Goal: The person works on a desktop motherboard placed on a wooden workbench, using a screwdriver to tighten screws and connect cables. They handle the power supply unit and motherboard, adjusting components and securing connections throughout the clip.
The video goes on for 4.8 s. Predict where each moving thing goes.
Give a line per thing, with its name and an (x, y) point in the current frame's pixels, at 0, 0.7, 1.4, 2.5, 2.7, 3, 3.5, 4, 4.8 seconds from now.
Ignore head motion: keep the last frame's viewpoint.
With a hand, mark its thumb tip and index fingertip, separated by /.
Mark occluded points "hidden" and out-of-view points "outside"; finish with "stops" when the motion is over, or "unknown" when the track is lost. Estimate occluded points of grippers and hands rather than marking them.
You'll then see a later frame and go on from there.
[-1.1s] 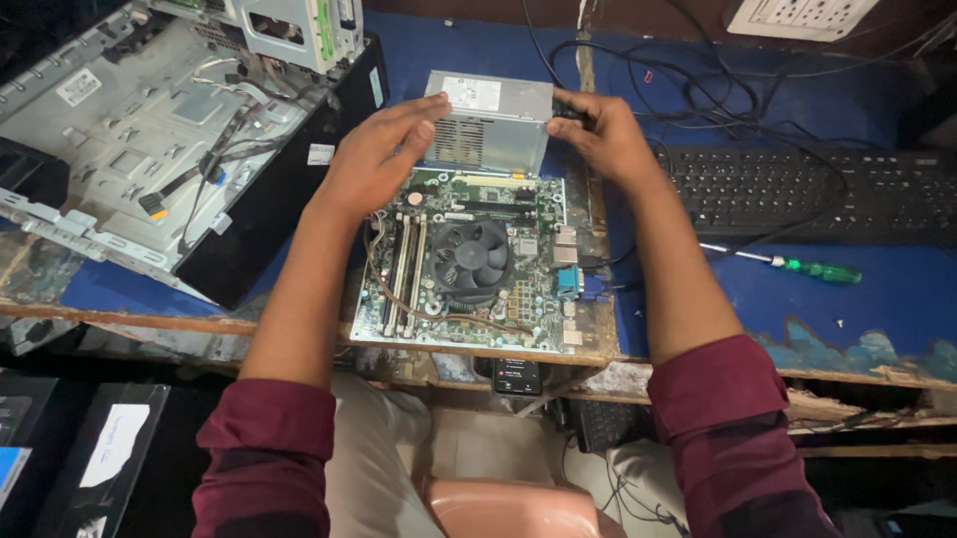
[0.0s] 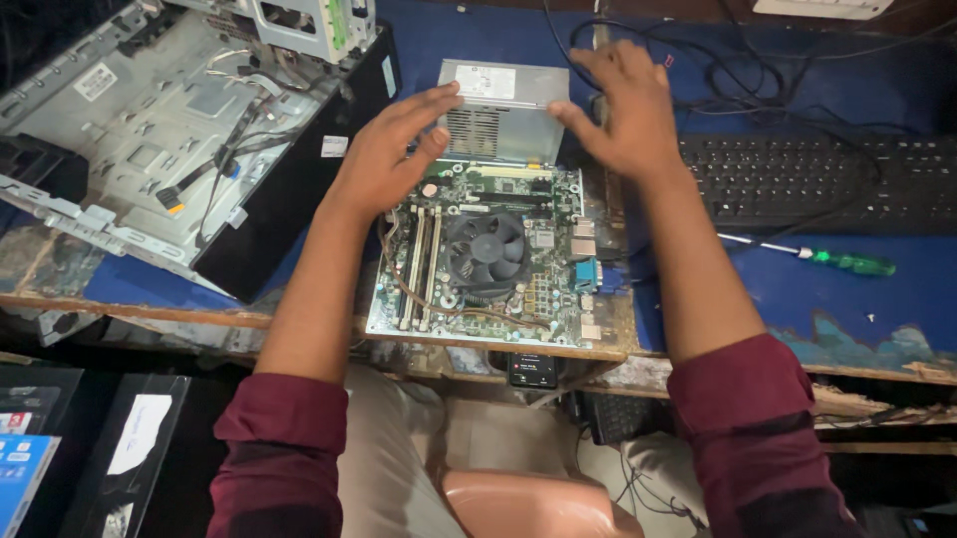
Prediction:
left hand: (447, 134)/(454, 101) (428, 116)/(428, 99) (419, 115)/(422, 109) (437, 152)/(429, 116) (433, 139)/(425, 113) (428, 138)/(423, 112) (427, 141)/(422, 122) (429, 143)/(426, 134) (412, 113)/(409, 112)
right hand: (555, 115)/(578, 55) (518, 149)/(521, 89) (531, 122)/(548, 63) (540, 153)/(559, 71) (537, 153)/(558, 63) (535, 144)/(556, 71) (533, 122)/(556, 67) (533, 126)/(545, 91) (519, 141)/(515, 110)

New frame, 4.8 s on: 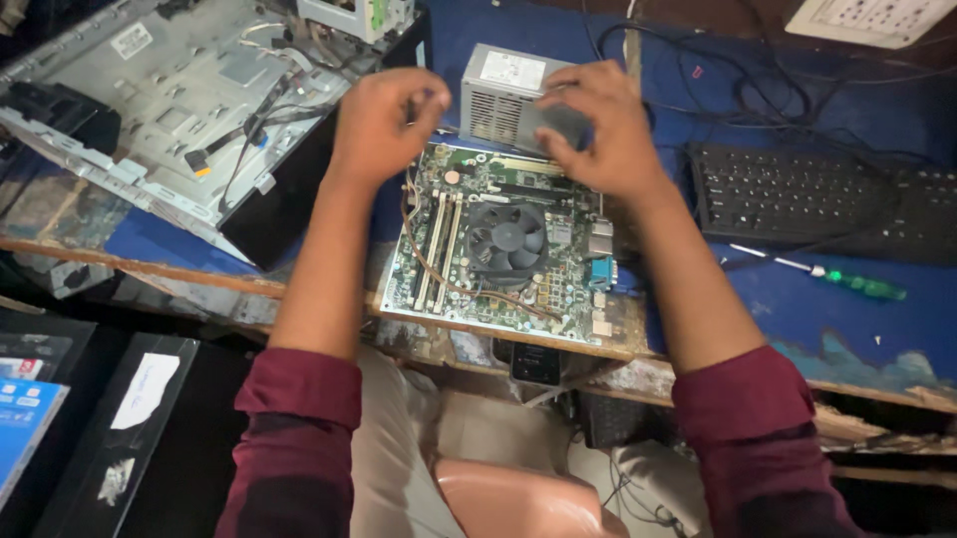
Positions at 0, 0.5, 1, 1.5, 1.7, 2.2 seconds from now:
left hand: (442, 99)/(439, 97) (420, 238)/(423, 240) (430, 308)/(426, 304) (447, 307)/(433, 302) (445, 304)/(434, 302) (437, 306)/(433, 298)
right hand: (544, 136)/(544, 105) (506, 188)/(482, 162) (496, 207)/(458, 176) (493, 212)/(455, 180) (490, 215)/(454, 183) (480, 228)/(456, 188)

